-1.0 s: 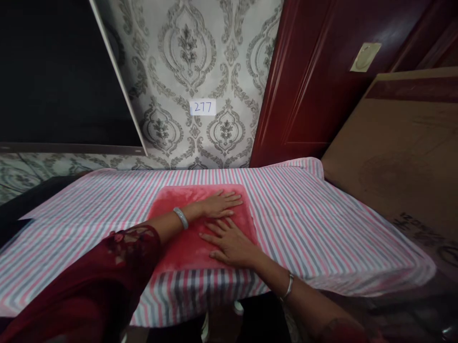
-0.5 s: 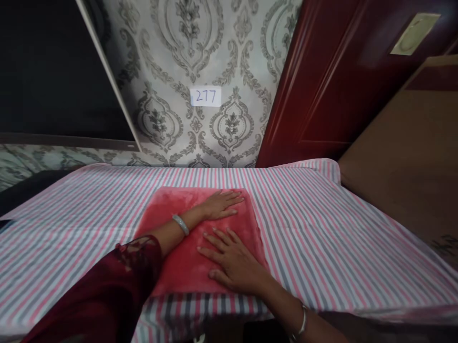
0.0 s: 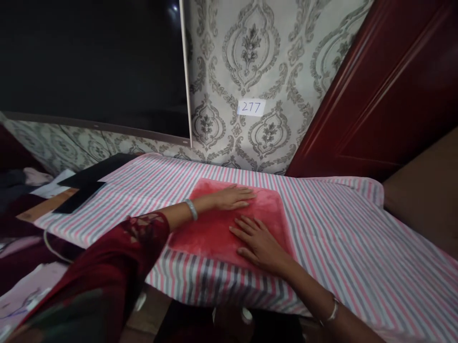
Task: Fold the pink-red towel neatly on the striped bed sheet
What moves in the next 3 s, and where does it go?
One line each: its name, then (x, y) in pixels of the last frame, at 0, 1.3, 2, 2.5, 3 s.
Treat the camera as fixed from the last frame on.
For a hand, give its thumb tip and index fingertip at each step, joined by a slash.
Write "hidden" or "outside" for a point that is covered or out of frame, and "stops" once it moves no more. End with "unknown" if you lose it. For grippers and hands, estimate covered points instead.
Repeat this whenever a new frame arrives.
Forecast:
pink-red folded towel: (230, 221) (230, 221) (232, 217) (248, 229) (252, 243)
left hand: (248, 204)/(257, 196) (191, 198)/(189, 195) (198, 212)/(192, 202) (197, 214)/(193, 190) (210, 270)/(204, 232)
right hand: (234, 249)/(226, 229) (296, 231)/(291, 229) (284, 238)/(283, 237) (280, 237)/(287, 218) (309, 244)/(313, 241)

